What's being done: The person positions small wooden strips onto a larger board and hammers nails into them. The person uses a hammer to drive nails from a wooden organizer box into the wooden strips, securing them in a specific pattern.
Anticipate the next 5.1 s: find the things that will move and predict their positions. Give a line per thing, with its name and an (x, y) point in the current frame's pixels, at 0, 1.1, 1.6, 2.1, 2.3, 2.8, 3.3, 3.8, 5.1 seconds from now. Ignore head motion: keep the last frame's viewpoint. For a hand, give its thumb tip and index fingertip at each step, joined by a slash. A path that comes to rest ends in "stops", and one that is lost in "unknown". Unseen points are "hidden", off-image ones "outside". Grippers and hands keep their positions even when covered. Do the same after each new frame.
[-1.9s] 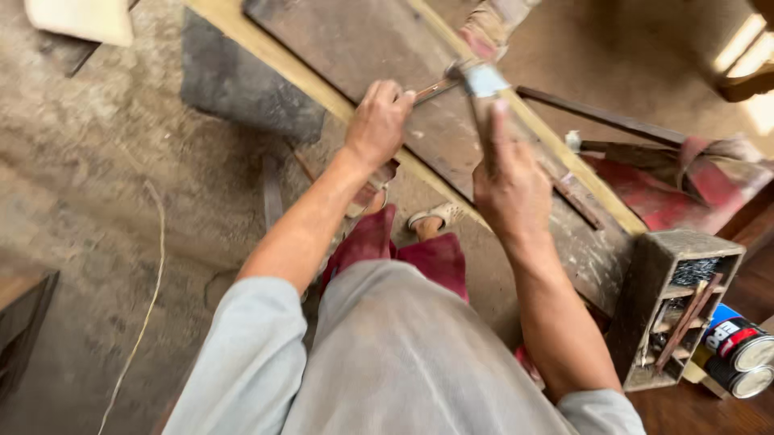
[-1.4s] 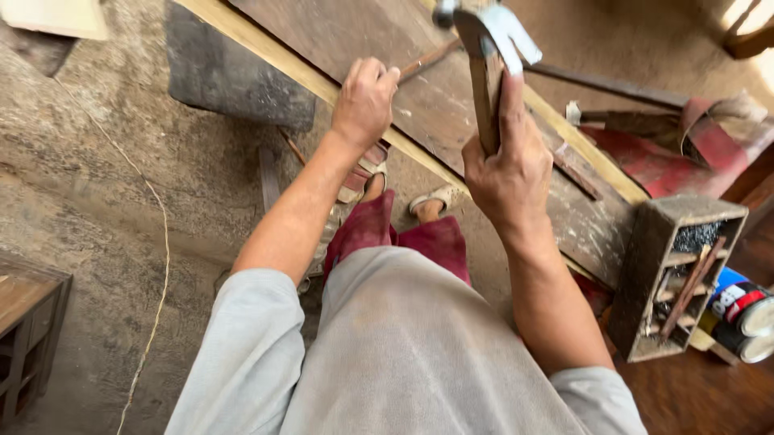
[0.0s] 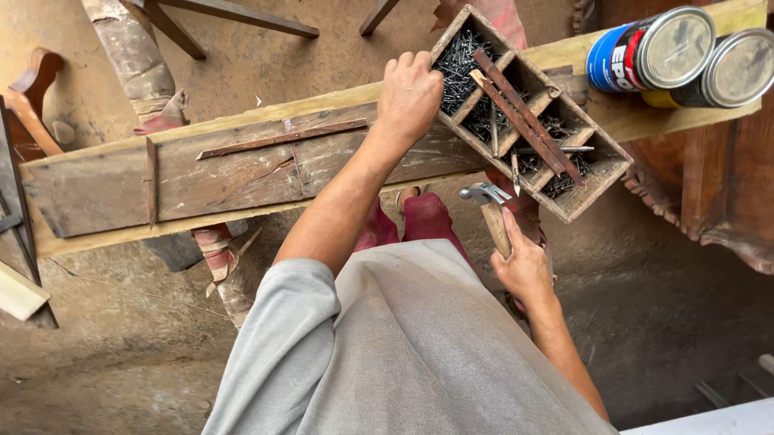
claw hammer with wooden handle: (493, 217) (255, 217) (239, 218) (189, 218) (176, 227) (164, 224) (174, 239) (171, 219) (248, 216)
short thin wooden strip: (151, 182) (140, 231) (134, 233) (149, 227) (138, 231) (126, 248) (130, 243) (131, 239) (164, 208)
left hand: (434, 85)/(432, 86) (186, 220)/(181, 220) (191, 217)/(183, 218) (201, 210)/(184, 214) (195, 215)/(180, 218) (197, 228)/(170, 227) (189, 235)/(192, 238) (197, 233)/(198, 237) (199, 229)/(195, 221)
right hand: (496, 252)/(508, 205) (286, 240)/(247, 207) (270, 238)/(228, 209) (230, 224)/(175, 216) (215, 225)/(155, 224) (213, 234)/(146, 231) (205, 233)/(148, 229) (213, 232)/(154, 228) (287, 234)/(242, 211)

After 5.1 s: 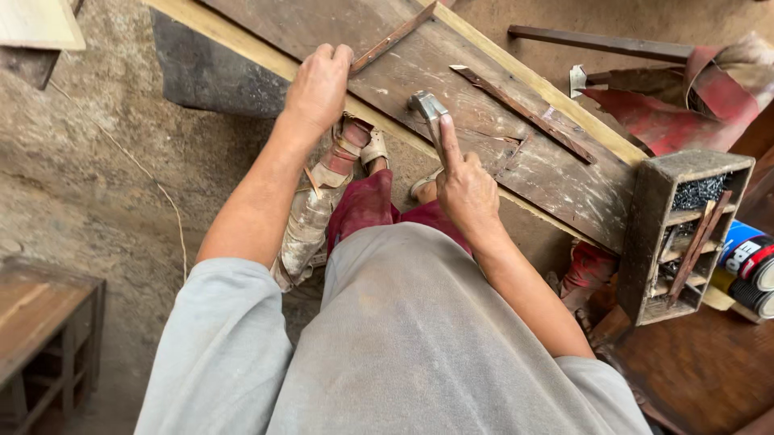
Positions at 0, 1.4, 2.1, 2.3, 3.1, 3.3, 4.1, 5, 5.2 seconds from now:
claw hammer with wooden handle: (435, 128) (464, 204) (515, 249) (511, 248) (530, 209) (531, 199) (524, 205) stops
short thin wooden strip: (389, 41) (485, 114) (505, 160) (504, 159) (502, 160) (508, 155) (505, 162) (497, 159) (498, 162)
left hand: (336, 76)/(342, 65) (449, 109)/(446, 104) (485, 147)/(488, 142) (484, 148)/(487, 142) (480, 148)/(489, 145) (490, 149)/(493, 145) (482, 151)/(493, 147) (465, 177)/(492, 149) (464, 175)/(488, 148)
right hand: (451, 177)/(450, 123) (461, 239)/(478, 191) (506, 278)/(534, 242) (504, 276)/(530, 239) (511, 239)/(555, 211) (507, 236)/(550, 205) (504, 240)/(547, 208) stops

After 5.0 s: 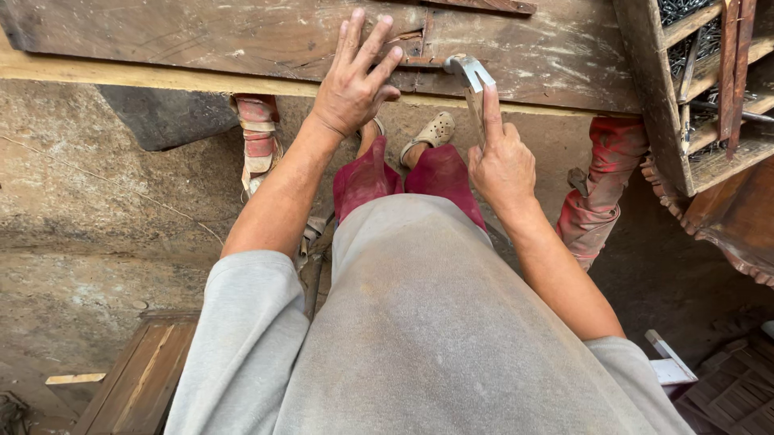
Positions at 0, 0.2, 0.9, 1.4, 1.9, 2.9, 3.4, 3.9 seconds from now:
claw hammer with wooden handle: (476, 101) (474, 104) (476, 106) (476, 103) (483, 78) (464, 113) (473, 109) (473, 92)
short thin wooden strip: (418, 63) (422, 65) (419, 64) (422, 67) (421, 61) (425, 70) (435, 69) (427, 60)
left hand: (397, 102)/(400, 55) (394, 101)/(398, 57) (386, 62)/(402, 41) (385, 73)/(399, 50) (388, 68)/(397, 49) (395, 71)/(398, 56) (393, 63)/(402, 40) (398, 59)/(406, 40)
right hand: (479, 154)/(497, 90) (479, 155)/(496, 90) (478, 152)/(499, 89) (480, 153)/(500, 86) (481, 144)/(504, 85) (463, 145)/(489, 96) (463, 147)/(491, 92) (472, 146)/(499, 83)

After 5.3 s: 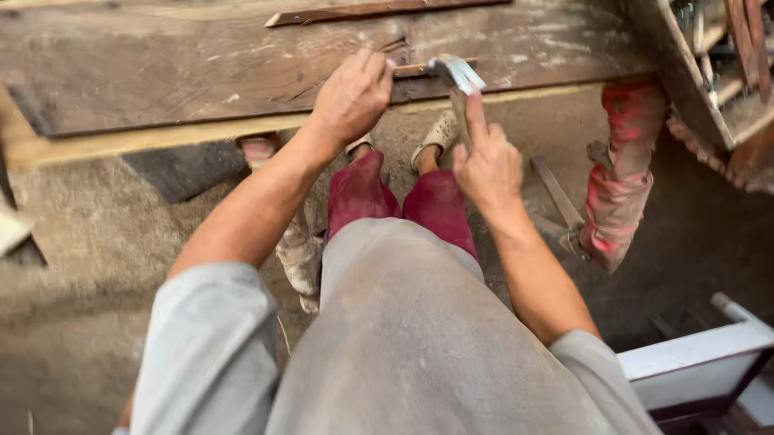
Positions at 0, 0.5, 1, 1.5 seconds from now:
claw hammer with wooden handle: (461, 101) (504, 66) (450, 115) (490, 134)
left hand: (394, 93)/(387, 88) (390, 82)/(383, 79) (386, 83)/(381, 75) (395, 110)/(405, 28)
right hand: (472, 159)/(485, 94) (480, 152)/(513, 96) (464, 147)/(500, 104) (486, 169)/(523, 110)

